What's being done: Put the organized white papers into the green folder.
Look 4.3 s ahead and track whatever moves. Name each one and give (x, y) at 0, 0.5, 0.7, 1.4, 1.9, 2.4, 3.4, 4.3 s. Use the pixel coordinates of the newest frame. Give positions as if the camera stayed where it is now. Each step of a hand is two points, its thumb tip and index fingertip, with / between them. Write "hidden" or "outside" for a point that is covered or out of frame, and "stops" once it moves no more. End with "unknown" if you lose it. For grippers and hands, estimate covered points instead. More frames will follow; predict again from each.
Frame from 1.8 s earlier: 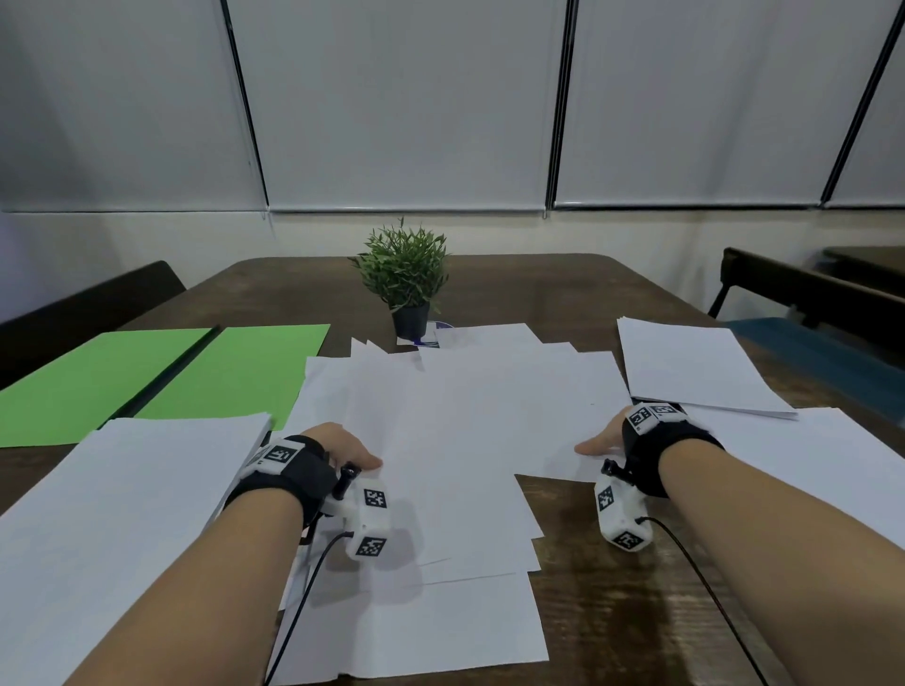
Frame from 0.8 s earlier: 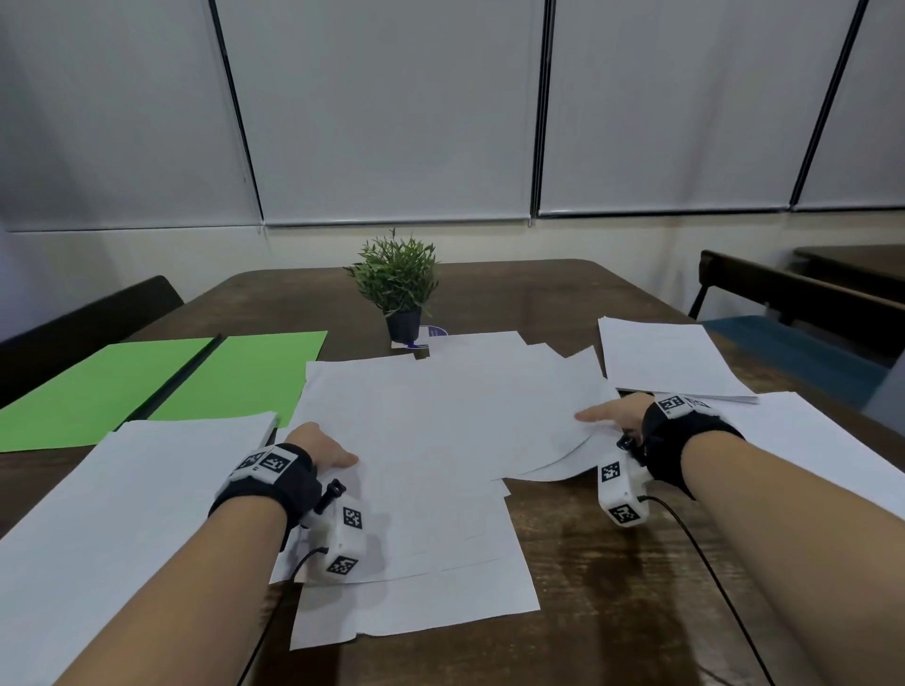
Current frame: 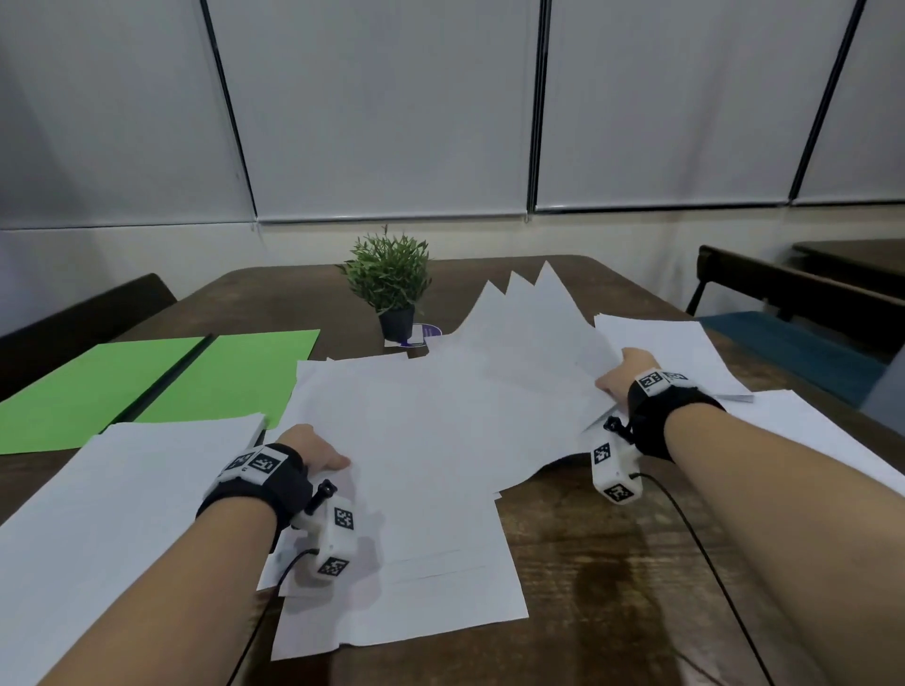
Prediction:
bunch of white paper sheets: (502, 382) (531, 271) (440, 352) (411, 413) (426, 426) (421, 431) (415, 297) (410, 316)
left hand: (349, 450)/(309, 441) (323, 383)/(315, 426) (299, 365)/(323, 408) (347, 434)/(336, 413) (347, 441)/(333, 421) (351, 447)/(346, 430) (357, 333)/(350, 307) (362, 282)/(317, 264)
right hand: (604, 383)/(611, 376) (603, 314)/(616, 302) (529, 389)/(544, 374) (501, 421)/(518, 423) (538, 390)/(546, 413) (535, 394)/(539, 409) (480, 334)/(495, 308) (454, 303)/(482, 272)

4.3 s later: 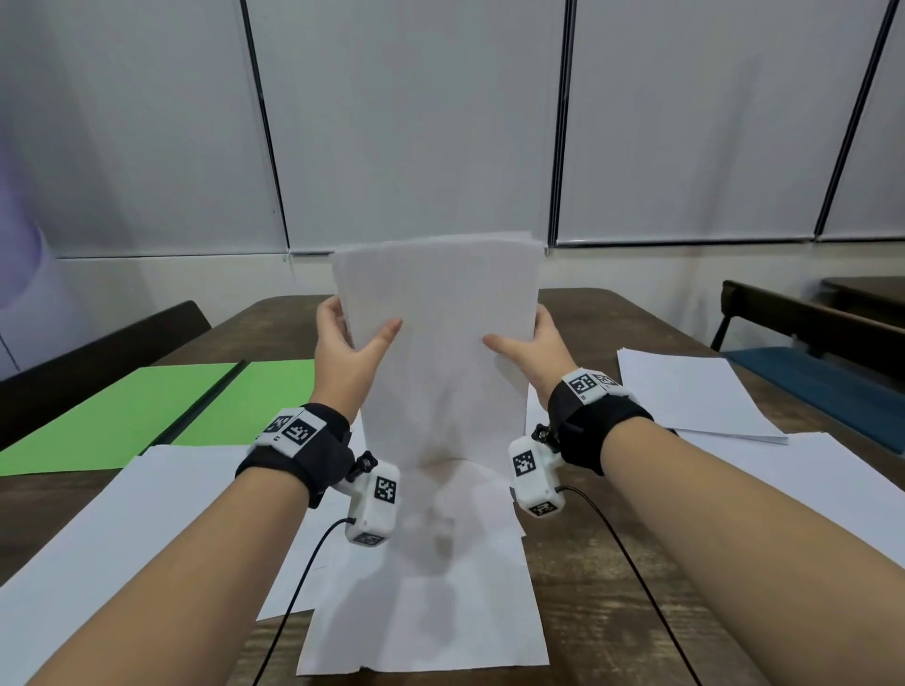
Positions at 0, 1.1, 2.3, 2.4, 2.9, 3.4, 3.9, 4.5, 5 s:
bunch of white paper sheets: (441, 351) (526, 471) (541, 483) (540, 482) (541, 492) (511, 468) (509, 491) stops
left hand: (398, 318)/(356, 300) (398, 493)/(353, 483) (375, 414)/(364, 411) (368, 392)/(362, 392) (370, 343)/(371, 347) (449, 442)/(447, 453) (457, 512)/(410, 453) (455, 493)/(391, 462) (477, 567)/(432, 505)
right hand: (484, 339)/(510, 310) (575, 460)/(575, 451) (596, 465)/(611, 476) (597, 461)/(610, 472) (601, 438)/(612, 464) (564, 477)/(586, 486) (570, 505)/(561, 484) (564, 510)/(580, 500) (563, 512)/(583, 499)

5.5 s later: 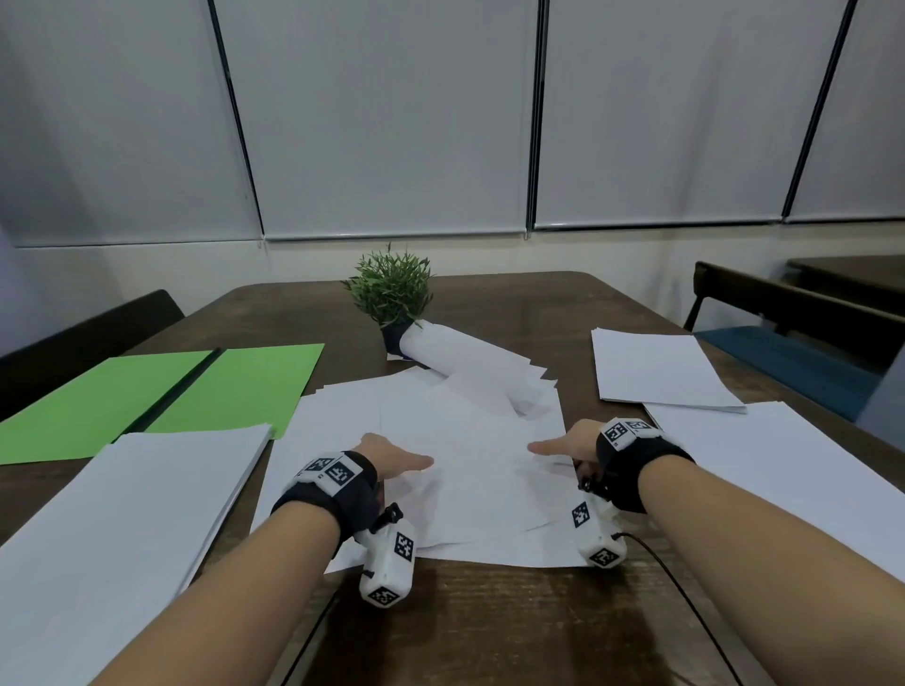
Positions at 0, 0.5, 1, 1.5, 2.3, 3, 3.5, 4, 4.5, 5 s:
bunch of white paper sheets: (481, 460) (482, 465) (473, 479) (464, 442) (441, 299) (451, 318) (450, 324) (442, 323) (502, 397) (517, 455)
left hand: (433, 467)/(389, 466) (423, 460)/(395, 464) (393, 469)/(391, 460) (390, 416)/(343, 429) (374, 272)/(346, 226) (370, 261)/(351, 243) (402, 279)/(351, 260) (392, 300)/(361, 282) (388, 416)/(353, 415) (365, 473)/(326, 472)
right hand: (529, 448)/(572, 465) (545, 470)/(545, 455) (527, 468)/(541, 461) (527, 439)/(523, 419) (499, 317)/(503, 300) (523, 296)/(557, 261) (504, 317)/(514, 312) (484, 327)/(498, 307) (543, 397)/(553, 387) (555, 437)/(578, 441)

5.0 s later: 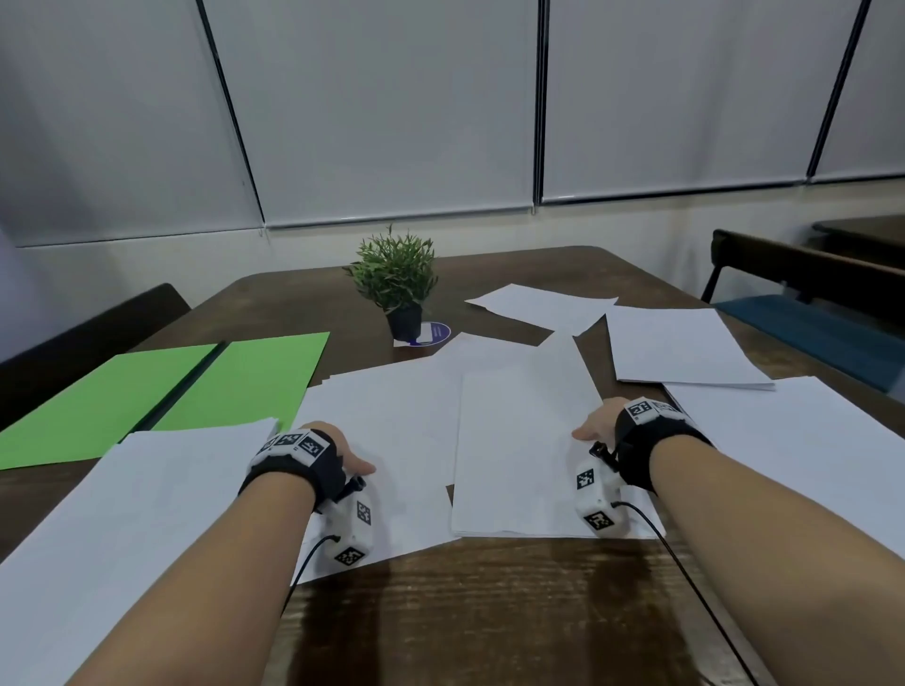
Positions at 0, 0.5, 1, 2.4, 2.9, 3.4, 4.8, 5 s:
bunch of white paper sheets: (530, 441) (530, 442) (524, 447) (452, 251) (450, 320) (538, 406) (549, 429) (547, 434)
left hand: (374, 466)/(334, 466) (349, 436)/(327, 433) (291, 298)/(276, 294) (400, 270)/(343, 243) (382, 309)/(362, 292) (413, 367)/(403, 379) (370, 357)/(372, 346) (428, 387)/(430, 374)
right hand: (570, 423)/(594, 425) (566, 423)/(589, 425) (574, 417)/(593, 427) (518, 299)/(513, 259) (506, 328)/(511, 307) (583, 379)/(590, 372) (604, 401)/(610, 397) (615, 352)/(623, 380)

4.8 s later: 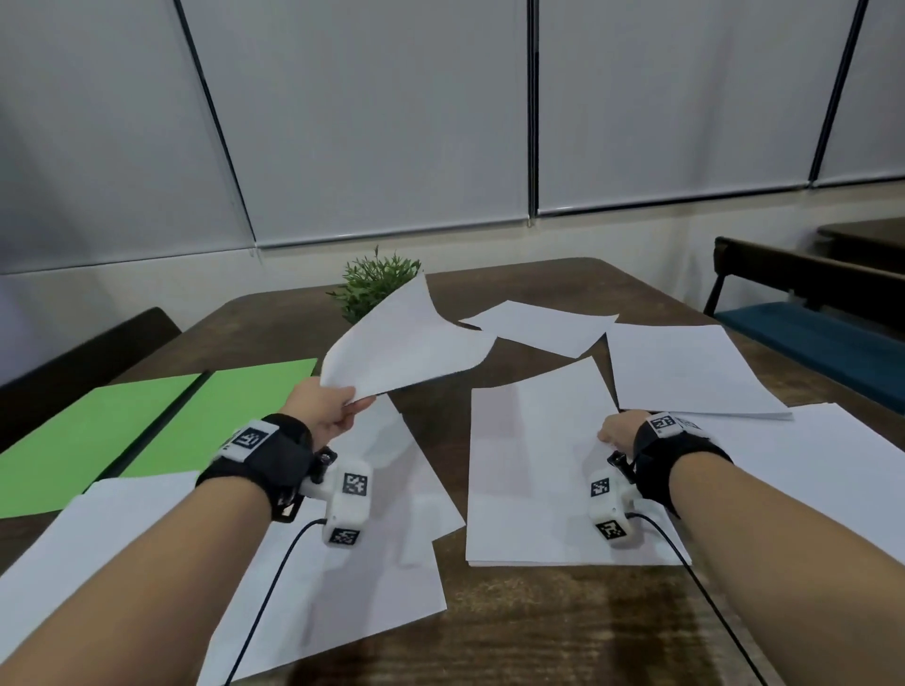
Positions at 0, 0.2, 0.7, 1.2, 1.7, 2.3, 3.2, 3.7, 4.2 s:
bunch of white paper sheets: (549, 464) (546, 469) (542, 457) (546, 458) (548, 459) (491, 489) (428, 441) (426, 460) (419, 473)
left hand: (350, 396)/(351, 384) (413, 428)/(415, 413) (360, 462)/(328, 466) (380, 486)/(328, 479) (326, 415)/(316, 407) (404, 440)/(392, 445) (385, 407)/(374, 401) (388, 419)/(363, 428) (381, 431)/(350, 440)
right hand: (607, 434)/(613, 428) (616, 381)/(627, 408) (589, 440)/(605, 441) (587, 431)/(609, 435) (603, 451)/(613, 449) (549, 388)/(554, 433) (510, 340)/(537, 345) (519, 352)/(550, 351) (479, 375)/(506, 406)

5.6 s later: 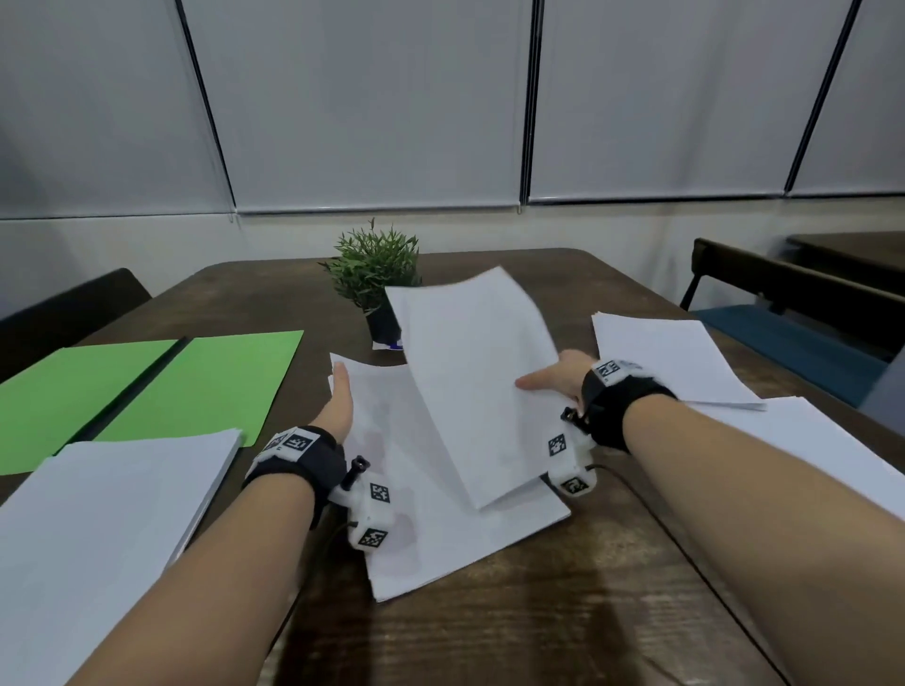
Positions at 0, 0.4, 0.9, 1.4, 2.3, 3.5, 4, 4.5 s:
bunch of white paper sheets: (438, 474) (439, 458) (446, 296) (430, 304) (424, 316) (414, 317) (411, 359) (427, 479)
left hand: (344, 370)/(347, 392) (382, 439)/(360, 433) (356, 260)/(371, 285) (347, 228)/(332, 218) (367, 209)/(345, 180) (353, 282)/(344, 276) (351, 351)/(340, 343) (371, 496)/(346, 502)
right hand: (509, 384)/(539, 381) (480, 435)/(521, 446) (497, 322)/(498, 299) (482, 282)/(497, 259) (475, 249)/(527, 157) (463, 289)/(486, 264) (469, 349)/(475, 341) (487, 465)/(487, 449)

